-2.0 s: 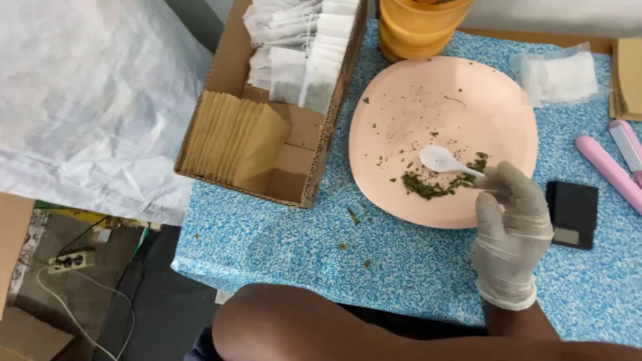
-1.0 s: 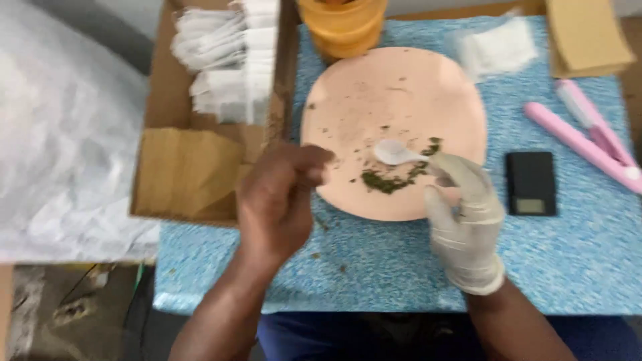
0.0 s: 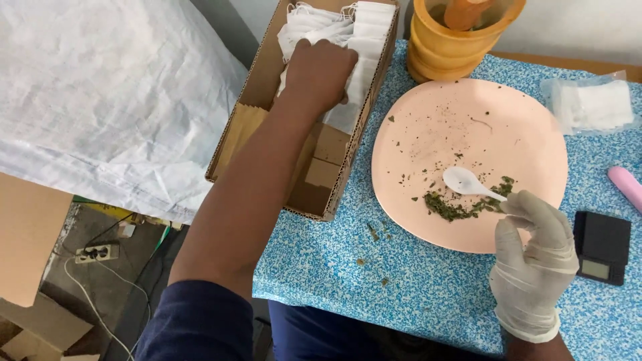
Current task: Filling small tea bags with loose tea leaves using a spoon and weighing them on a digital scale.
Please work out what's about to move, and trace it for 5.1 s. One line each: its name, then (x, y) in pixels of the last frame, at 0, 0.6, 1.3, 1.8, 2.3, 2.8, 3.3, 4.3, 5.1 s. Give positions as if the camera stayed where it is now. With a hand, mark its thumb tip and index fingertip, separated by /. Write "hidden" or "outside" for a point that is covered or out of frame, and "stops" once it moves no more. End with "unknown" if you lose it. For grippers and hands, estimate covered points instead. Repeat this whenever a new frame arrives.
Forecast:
white filled tea bag: (326, 78) (329, 60) (533, 179) (519, 177) (525, 175) (524, 179) stops
left hand: (336, 96)/(337, 74) (317, 48)/(323, 46) (490, 155)/(500, 151) (474, 162)/(477, 150) (468, 157)/(474, 156) (466, 159)/(471, 157) (468, 163)/(472, 159) (472, 165)/(470, 157) (472, 167)/(470, 159)
right hand: (505, 219)/(523, 195) (512, 219)/(525, 193) (514, 210)/(542, 190) (532, 210)/(569, 189) outside outside/(629, 269) outside outside outside

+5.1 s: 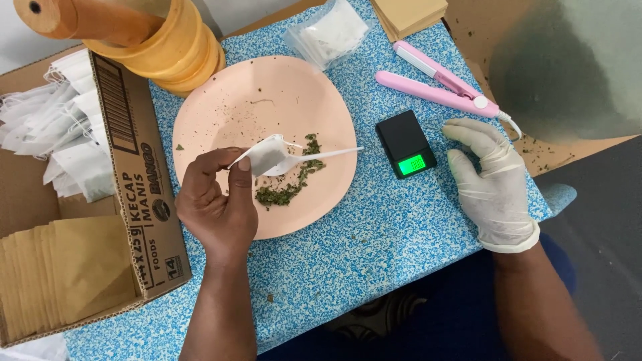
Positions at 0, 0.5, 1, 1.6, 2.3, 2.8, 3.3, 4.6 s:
white filled tea bag: (266, 154) (268, 156) (268, 157) (275, 159) (297, 173) (290, 166) (299, 174) (300, 175)
left hand: (240, 162)/(234, 155) (241, 162)/(235, 156) (242, 163)/(236, 157) (247, 164)/(239, 158) (274, 174)/(268, 165) (266, 170)/(261, 162) (278, 178)/(271, 169) (280, 174)/(274, 170)
right hand: (452, 150)/(443, 129) (453, 150)/(445, 129) (451, 149)/(445, 128) (456, 149)/(452, 128) (321, 161)/(314, 145) (319, 163)/(311, 162) (319, 172)/(322, 171) (315, 176)/(321, 158)

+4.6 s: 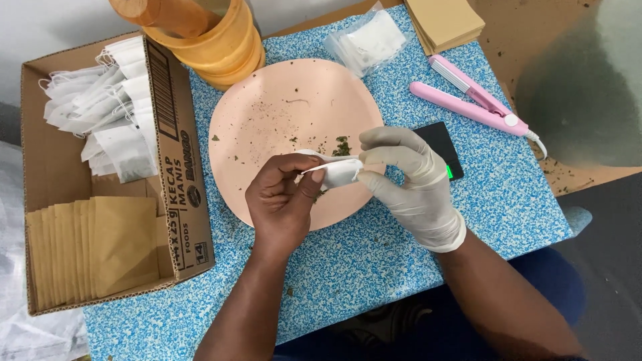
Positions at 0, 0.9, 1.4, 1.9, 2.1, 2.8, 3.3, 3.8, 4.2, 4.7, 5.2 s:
white filled tea bag: (340, 172) (447, 132) (436, 134) (433, 138) stops
right hand: (352, 175)/(362, 157) (460, 127)/(468, 116) (449, 128)/(453, 120) (465, 121)/(465, 109) (485, 113)/(480, 105) (486, 111)/(478, 109) (487, 114)/(478, 110) (487, 113)/(478, 108) (484, 114)/(478, 107) (460, 127)/(454, 108) (450, 132)/(450, 114)

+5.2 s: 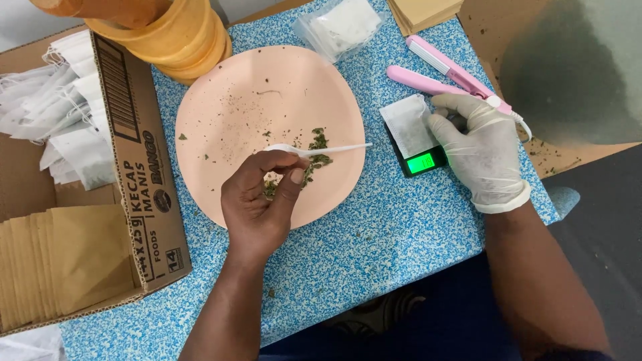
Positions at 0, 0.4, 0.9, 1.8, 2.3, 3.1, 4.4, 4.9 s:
white filled tea bag: (411, 124) (413, 124) (411, 119) (407, 126) (399, 134) (370, 177) (343, 180) (345, 180)
left hand: (298, 170)/(296, 159) (301, 171)/(296, 159) (300, 170)/(297, 160) (333, 188)/(334, 174) (358, 199)/(337, 146) (362, 195)/(361, 172) (336, 189)/(336, 173) (339, 190)/(339, 174)
right hand: (430, 117)/(430, 98) (432, 118)/(430, 99) (434, 112)/(429, 109) (431, 121)/(437, 111) (421, 136)/(430, 125) (402, 178)/(406, 162) (437, 128)/(420, 118) (425, 131)/(420, 118)

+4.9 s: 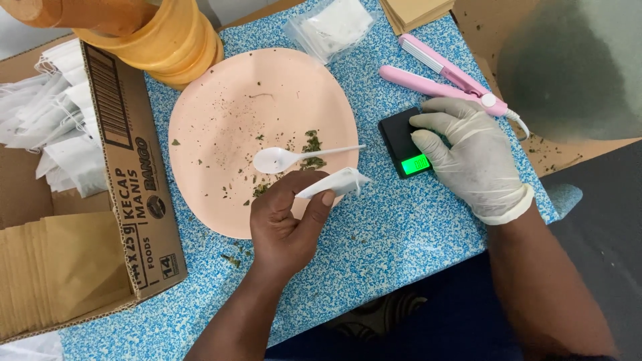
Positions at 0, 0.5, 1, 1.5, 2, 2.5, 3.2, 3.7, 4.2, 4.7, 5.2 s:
right hand: (418, 130)/(413, 117) (427, 135)/(409, 117) (420, 133)/(408, 121) (417, 133)/(407, 120) (416, 134)/(408, 120) (450, 124)/(425, 109) (438, 138)/(428, 126) (433, 144)/(427, 131) (433, 147)/(426, 134) (432, 148)/(426, 133) (429, 156)/(423, 137)

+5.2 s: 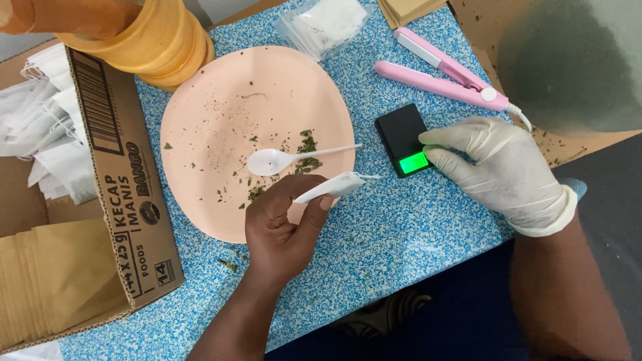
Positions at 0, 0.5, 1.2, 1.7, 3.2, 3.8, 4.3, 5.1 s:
white filled tea bag: (332, 187) (333, 186) (334, 187) (336, 189) (345, 191) stops
left hand: (327, 197)/(327, 183) (326, 197)/(327, 181) (328, 199)/(329, 182) (330, 200)/(331, 183) (339, 202)/(342, 186) stops

